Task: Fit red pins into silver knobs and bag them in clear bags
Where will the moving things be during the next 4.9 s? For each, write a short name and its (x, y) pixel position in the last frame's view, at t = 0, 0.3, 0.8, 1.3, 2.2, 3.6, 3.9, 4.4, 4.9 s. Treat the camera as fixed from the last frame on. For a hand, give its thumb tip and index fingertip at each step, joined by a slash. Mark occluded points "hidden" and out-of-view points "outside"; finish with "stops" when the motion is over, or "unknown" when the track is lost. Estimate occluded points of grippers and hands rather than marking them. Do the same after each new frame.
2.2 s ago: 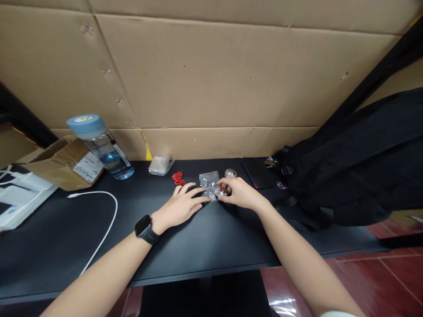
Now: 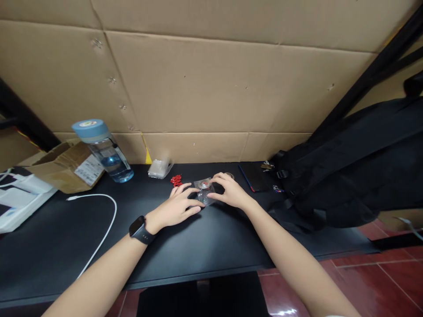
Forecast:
small clear plastic bag: (204, 191) (206, 192) (204, 187) (203, 186) (200, 188) (201, 189) (197, 176) (181, 167) (183, 167)
silver knob with red pins: (206, 185) (205, 184) (205, 188) (204, 187) (200, 188) (203, 189) (199, 176) (183, 167) (184, 167)
left hand: (198, 209)/(205, 207) (192, 198)/(201, 192) (194, 192)/(194, 195) (194, 188)/(192, 196) (191, 192)/(196, 182) (173, 178)/(174, 175) (158, 175)/(159, 172) (177, 192)/(178, 189) (180, 193)/(179, 195)
right hand: (209, 194)/(208, 185) (216, 191)/(212, 189) (214, 192)/(215, 193) (212, 190)/(214, 194) (206, 193)/(200, 181) (206, 197)/(199, 195) (206, 185)/(196, 180) (192, 176)/(179, 170) (225, 176)/(224, 169)

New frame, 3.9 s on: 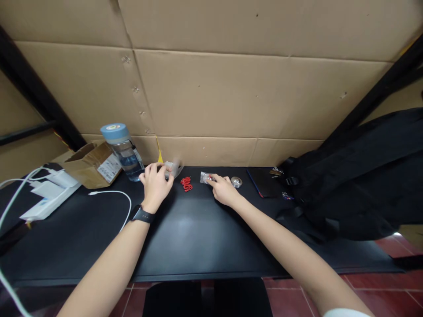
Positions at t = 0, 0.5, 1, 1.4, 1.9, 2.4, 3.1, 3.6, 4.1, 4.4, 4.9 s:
small clear plastic bag: (206, 178) (191, 169) stops
silver knob with red pins: (208, 178) (193, 169) stops
round silver knob disc: (237, 181) (237, 181) (234, 180) (235, 181) (234, 180) (213, 183) (205, 192) (205, 194) (206, 192) (204, 197) (204, 202)
small red pin: hidden hidden (191, 194) (196, 186) (196, 189) (201, 188) (203, 193) (204, 192) (206, 191) (205, 195) (207, 199)
left hand: (170, 175)/(171, 173) (187, 193)/(188, 189) (189, 193)/(189, 195) (194, 188)/(193, 190) (195, 188)/(194, 191) (198, 186)/(199, 189) (201, 193)/(203, 194) (200, 193)/(202, 193) (201, 192)/(203, 193) (203, 201)/(208, 184) (206, 204)/(207, 198)
right hand: (215, 188)/(205, 182) (201, 179)/(189, 172) (233, 180)/(232, 173) (234, 184)/(232, 177) (235, 183)/(235, 177) (214, 192)/(215, 179) (205, 203)/(206, 189) (204, 200)/(208, 195) (207, 194)/(205, 197) (207, 193)/(207, 196) (210, 197)/(209, 200)

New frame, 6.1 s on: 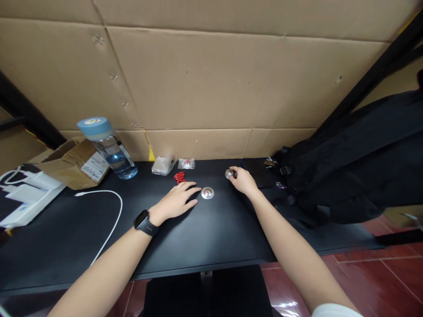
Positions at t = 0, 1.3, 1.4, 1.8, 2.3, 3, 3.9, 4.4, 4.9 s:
round silver knob disc: (230, 174) (226, 172) (225, 172) (216, 174) (214, 175) (210, 177) (196, 184) stops
left hand: (197, 201)/(202, 190) (195, 203)/(202, 191) (196, 202)/(203, 191) (189, 191)/(192, 190) (191, 187)/(191, 191) (193, 188)/(194, 186) (192, 187)/(193, 181) stops
right hand: (231, 176)/(228, 170) (228, 176)/(225, 173) (226, 176)/(224, 172) (216, 178)/(217, 174) (215, 181)/(215, 173) (211, 183)/(212, 174) (200, 194)/(200, 178) (198, 196)/(201, 181) (197, 194)/(203, 181)

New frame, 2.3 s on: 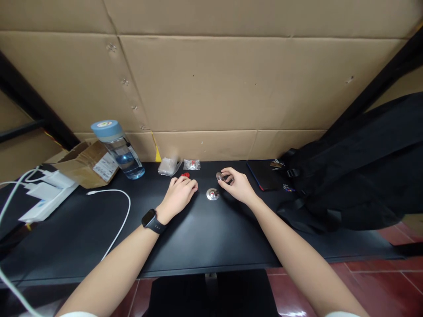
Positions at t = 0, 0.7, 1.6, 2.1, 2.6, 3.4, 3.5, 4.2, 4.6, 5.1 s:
round silver knob disc: (219, 176) (215, 178) (203, 185) (202, 185) (202, 186) (203, 187) (204, 188) (205, 186) (203, 189) (203, 201)
small red pin: (197, 189) (199, 187) (200, 186) (199, 187) (200, 187) (203, 187) (204, 188) (208, 187) (208, 187) (202, 197)
left hand: (196, 188)/(196, 192) (199, 189)/(200, 187) (198, 188)/(199, 182) (198, 188)/(196, 180) (198, 187)/(196, 181) (201, 187)/(197, 183) (202, 187)/(197, 184) (208, 196)/(201, 177) (205, 198)/(203, 180) (199, 199)/(201, 199)
right hand: (220, 182)/(220, 174) (216, 184)/(217, 175) (205, 195)/(205, 179) (203, 196)/(207, 182) (202, 195)/(209, 182) (208, 189)/(205, 188) (208, 189)/(205, 190) (211, 187)/(210, 189) (213, 185)/(212, 188) (204, 195)/(204, 196)

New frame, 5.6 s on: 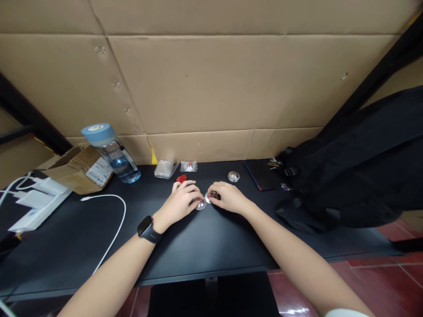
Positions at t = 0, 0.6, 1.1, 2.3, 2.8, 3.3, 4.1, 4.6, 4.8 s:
round silver knob disc: (200, 204) (201, 199) (201, 191) (202, 189) (203, 189) (203, 188) (203, 191) stops
small red pin: (199, 200) (200, 195) (198, 188) hidden hidden hidden (199, 192) stops
left hand: (200, 201)/(204, 201) (197, 196)/(199, 200) (197, 189)/(198, 190) (198, 192)/(204, 194) (199, 188)/(200, 191) (201, 189)/(201, 189) (161, 170)/(159, 169) (168, 169)/(165, 169) (169, 169)/(168, 169)
right hand: (211, 199)/(208, 197) (216, 194)/(215, 197) (208, 188)/(209, 190) (204, 190)/(204, 183) (205, 189)/(205, 182) (203, 195)/(202, 179) (204, 199)/(201, 185) stops

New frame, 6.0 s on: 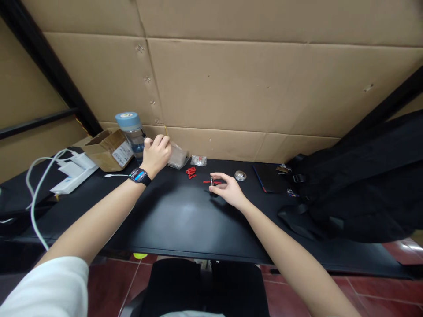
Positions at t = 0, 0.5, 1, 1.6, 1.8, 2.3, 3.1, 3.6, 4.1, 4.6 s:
round silver knob disc: (212, 181) (217, 177) (227, 170) (226, 176) (227, 177) (229, 188) (226, 189) (221, 187) stops
round silver knob disc: (211, 181) (216, 177) (226, 170) (224, 176) (225, 178) hidden hidden hidden hidden hidden
small red pin: (217, 182) (222, 178) (232, 171) (231, 176) (231, 178) (232, 186) (227, 185) (221, 186) stops
small red pin: (206, 182) (211, 177) (221, 169) (221, 176) hidden hidden hidden hidden hidden hidden
small clear plastic bag: (176, 153) (187, 153) (217, 182) (214, 182) (214, 182) (214, 182) (214, 182) (213, 180) stops
left hand: (170, 147)/(172, 151) (182, 149)/(183, 151) (206, 189)/(206, 192) (209, 200)/(217, 197) (211, 204)/(219, 197) stops
right hand: (210, 188)/(210, 177) (215, 183)/(216, 171) (224, 174)/(227, 164) (225, 182)/(221, 170) (226, 186)/(223, 172) (231, 195)/(228, 189) (224, 195)/(225, 189) (223, 194)/(217, 180) stops

